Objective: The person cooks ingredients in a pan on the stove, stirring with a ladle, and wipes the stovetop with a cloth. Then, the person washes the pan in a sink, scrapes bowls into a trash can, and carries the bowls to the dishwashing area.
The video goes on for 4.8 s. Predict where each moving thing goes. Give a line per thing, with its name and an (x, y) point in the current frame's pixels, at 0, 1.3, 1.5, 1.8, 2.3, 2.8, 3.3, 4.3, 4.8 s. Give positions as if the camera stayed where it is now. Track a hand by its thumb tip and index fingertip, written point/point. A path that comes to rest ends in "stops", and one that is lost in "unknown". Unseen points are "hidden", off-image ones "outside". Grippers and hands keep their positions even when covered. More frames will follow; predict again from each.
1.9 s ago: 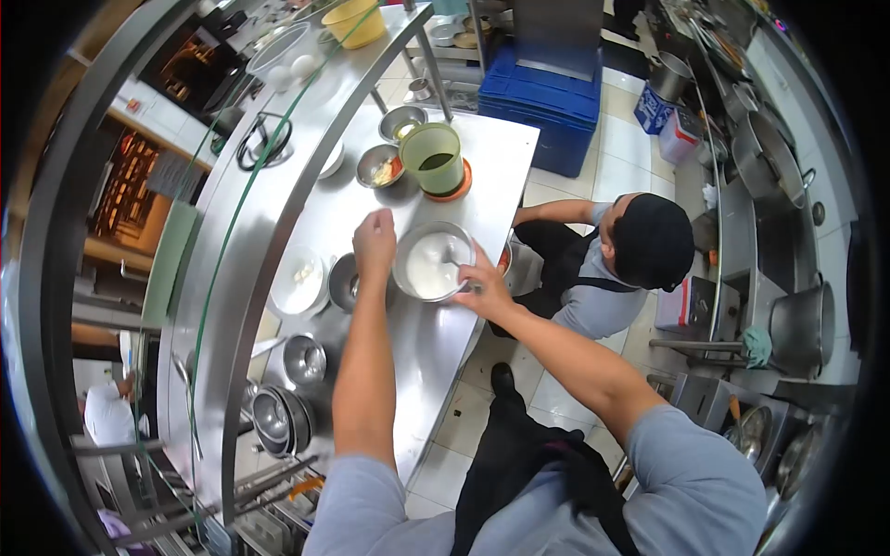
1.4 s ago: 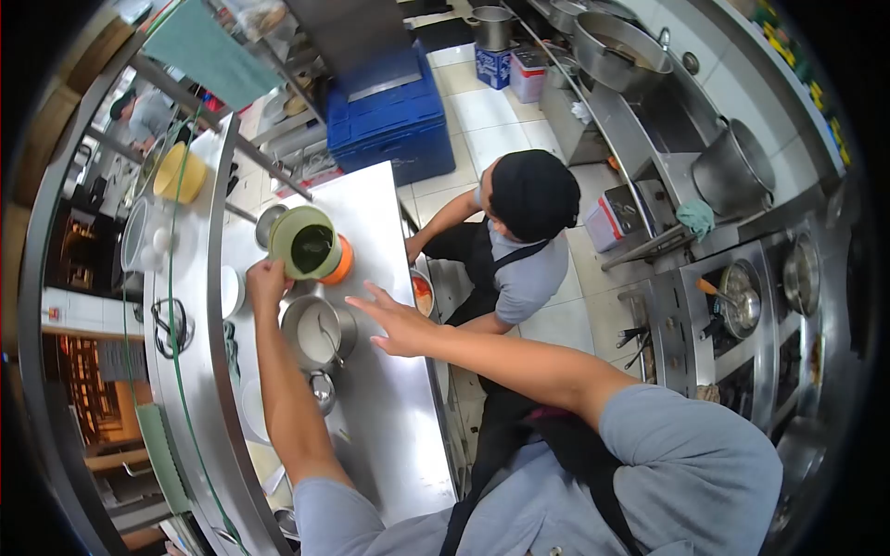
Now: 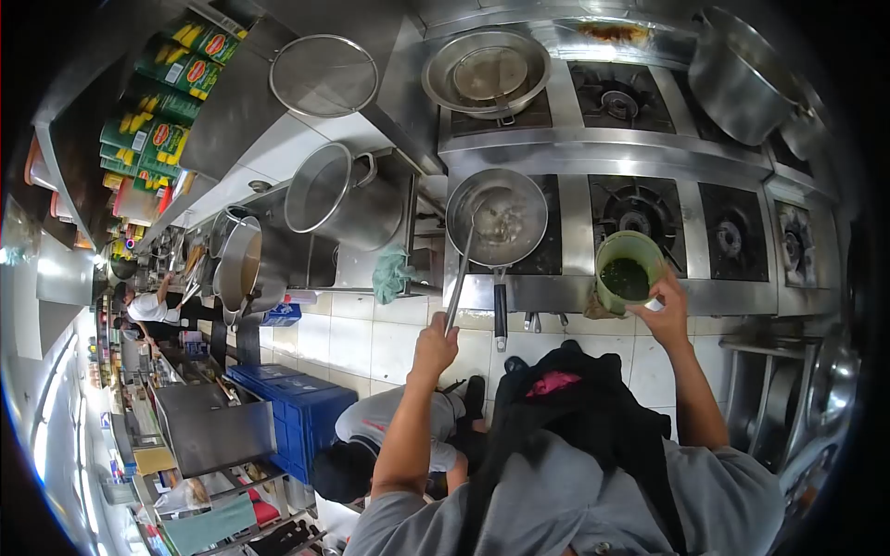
green plastic container: (627, 271) (620, 272) (616, 267) (605, 253) (569, 210) (547, 197) (559, 204) (536, 186) (655, 226)
steel ladle with wooden handle: (463, 271) (455, 257) (475, 266) (463, 277) (477, 298) (441, 289) (415, 319) (464, 305) (482, 253)
left hand: (458, 324)/(449, 318) (448, 300)/(444, 282) (467, 316)/(467, 302) (464, 304)/(465, 291) (492, 311)/(493, 296) (460, 309)/(452, 287) (424, 334)/(424, 319) (477, 307)/(467, 289) (447, 306)/(452, 283)
right hand: (633, 300)/(651, 295) (620, 300)/(640, 295) (618, 294)/(637, 289) (607, 281)/(628, 275) (583, 232)/(597, 220) (560, 211)/(577, 199) (567, 222)/(579, 209) (552, 201)/(565, 189) (651, 250)/(675, 249)

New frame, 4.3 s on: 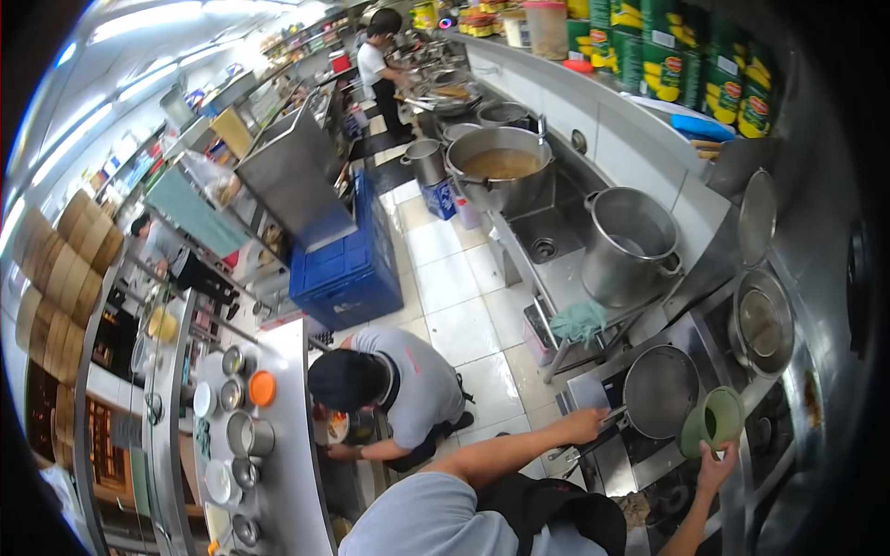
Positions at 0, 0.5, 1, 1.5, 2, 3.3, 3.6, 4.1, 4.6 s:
green plastic container: (712, 423) (700, 517) outside stops
steel ladle with wooden handle: (609, 417) (643, 403) (618, 408) (643, 388) (614, 392) (592, 406) (631, 395) (625, 413) (614, 404)
left hand: (597, 421)/(607, 404) (595, 399)/(616, 394) (574, 411)/(586, 400) (605, 402)/(615, 389) (576, 375)/(593, 376) (568, 423)/(577, 413) (593, 416)/(604, 402) (580, 408)/(597, 402) (566, 404)/(578, 396)
right hand: (708, 441)/(719, 447) (688, 525)/(693, 540) outside (605, 468)/(612, 465) (614, 464)/(602, 475) (656, 464)/(646, 463) (614, 461)/(596, 465) (626, 469)/(611, 480) (677, 555)/outside

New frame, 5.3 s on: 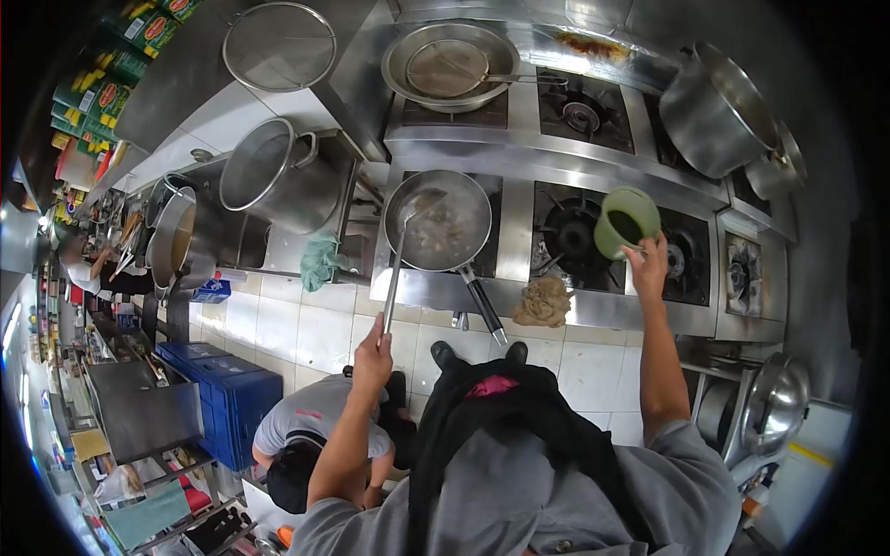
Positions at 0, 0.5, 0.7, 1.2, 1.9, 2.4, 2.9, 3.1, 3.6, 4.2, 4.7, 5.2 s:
green plastic container: (627, 224) (483, 194) (469, 191) (460, 196) (473, 199) (475, 202) (485, 192) (520, 214) (584, 271) (590, 275) (586, 279) (589, 286)
steel ladle with wooden handle: (395, 274) (399, 286) (390, 286) (381, 284) (382, 280) (384, 282) (395, 271) (419, 277) (404, 262) (406, 293) (400, 287) (379, 249)
left hand: (388, 332)/(381, 311) (384, 325)/(396, 313) (378, 318)/(387, 311) (372, 307)/(373, 307) (376, 301)/(376, 300) (380, 307)/(379, 306) (399, 305)/(392, 283) (418, 310)/(416, 296) (408, 313)/(395, 288) (372, 350)/(379, 325) (379, 336)/(378, 313) (362, 294)/(362, 272)
right hand: (624, 245)/(640, 241) (493, 224)/(499, 201) (478, 221)/(477, 196) (472, 221)/(467, 200) (478, 223)/(470, 202) (481, 226)/(473, 206) (491, 223)/(505, 199) (519, 242)/(543, 226) (582, 294)/(604, 284) (589, 298)/(612, 289) (584, 302)/(607, 294) (586, 311)/(609, 305)

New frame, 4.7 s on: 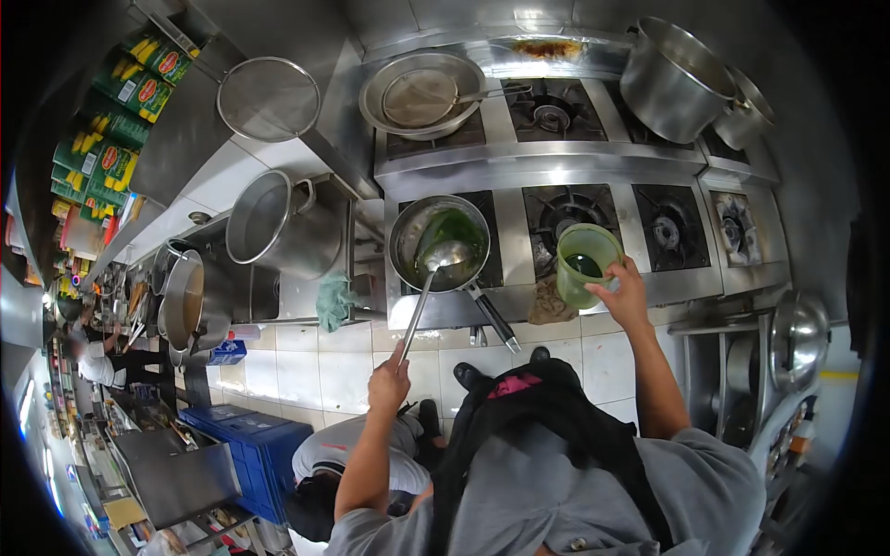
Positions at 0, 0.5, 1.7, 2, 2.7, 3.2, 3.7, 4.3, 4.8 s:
green plastic container: (588, 264) (592, 270) (623, 252) (613, 255) (577, 248) (490, 262) (405, 503) outside outside
steel ladle with wooden handle: (417, 310) (390, 278) (444, 315) (451, 293) (424, 311) (449, 294) hidden hidden hidden
left hand: (406, 360)/(400, 338) (382, 323)/(378, 302) (452, 348)/(438, 333) (459, 322)/(451, 310) (430, 352)/(420, 334) (450, 322)/(445, 314) outside/(457, 555) outside outside
right hand: (591, 285)/(611, 273) (594, 293)/(615, 282) (625, 274)/(643, 263) (615, 277)/(634, 265) (580, 274)/(600, 263) (520, 287)/(533, 265) (443, 508)/(420, 498) outside outside

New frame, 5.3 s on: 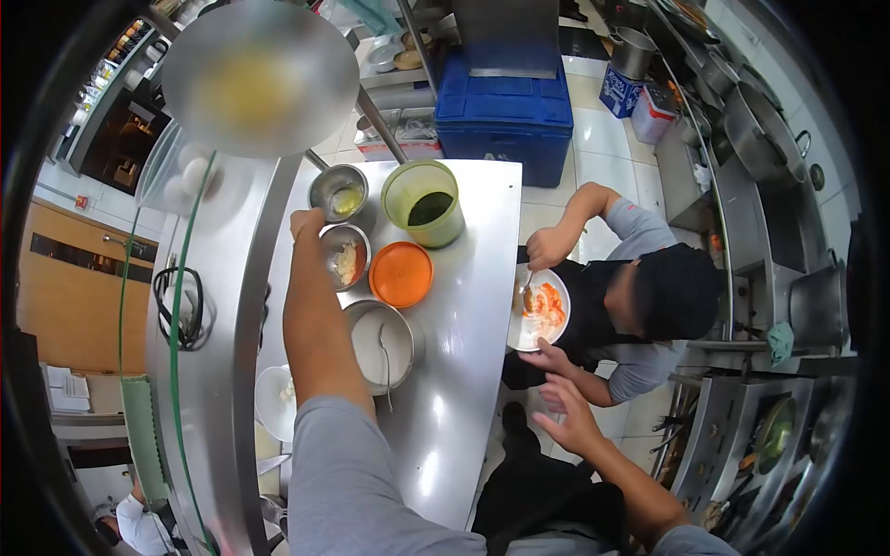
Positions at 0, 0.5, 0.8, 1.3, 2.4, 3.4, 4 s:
steel ladle with wooden handle: hidden (756, 445) (756, 445) (756, 445) (767, 425) (774, 412) (777, 419)
small steel egg bowl: (338, 193) (403, 315) (632, 463) (772, 486) (793, 468) (804, 437) (786, 465)
left hand: (313, 211)/(311, 216) (359, 326)/(357, 341) (594, 459)/(582, 469) (763, 445)/(758, 439) (764, 452)/(772, 435) (773, 438)/(777, 417) (776, 441)/(779, 421)
right hand: (536, 414)/(542, 386) (601, 432)/(594, 412) (672, 470)/(669, 460) (775, 505)/(773, 509) (790, 481)/(788, 489) (803, 451)/(802, 459) (785, 478)/(783, 485)

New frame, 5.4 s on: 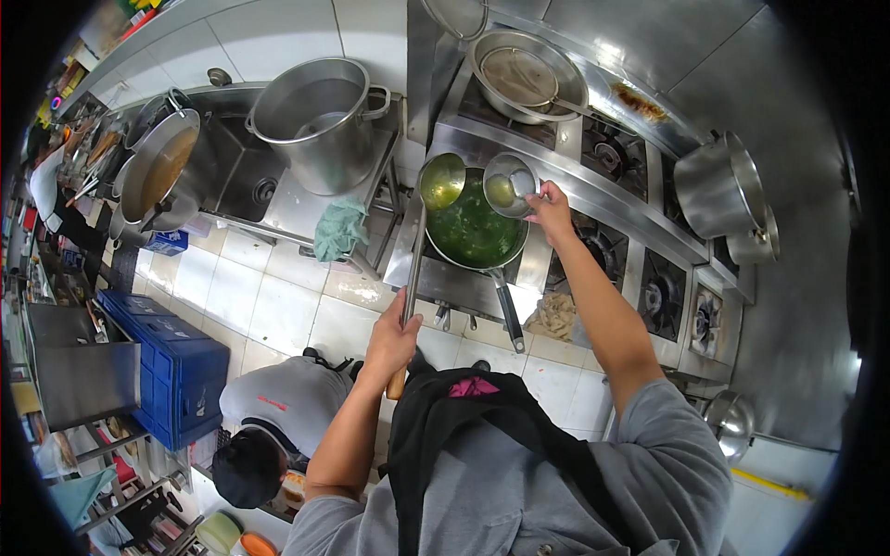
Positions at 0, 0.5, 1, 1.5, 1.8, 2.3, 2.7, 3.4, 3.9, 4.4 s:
steel ladle with wooden handle: (416, 267) (452, 261) (449, 317) stops
small steel egg bowl: (510, 185) (527, 195) (516, 256) (366, 483) (265, 359) (252, 214) (325, 398) hidden hidden hidden
left hand: (418, 315)/(403, 285) (452, 306)/(436, 283) (442, 316)/(432, 296) (385, 463)/(380, 454) (360, 436)/(355, 426) (281, 380)/(279, 368) (317, 428)/(302, 417) (361, 527)/(371, 512) (144, 214)/(135, 210) (146, 199)/(149, 203)
right hand: (527, 190)/(540, 193) (544, 205)/(552, 208) (550, 261)/(554, 261) (438, 432)/(396, 409) (279, 304)/(274, 322) (269, 197)/(265, 203) (347, 382)/(342, 380) (420, 382)/(415, 377) (240, 211)/(244, 208) (228, 246)/(233, 254)

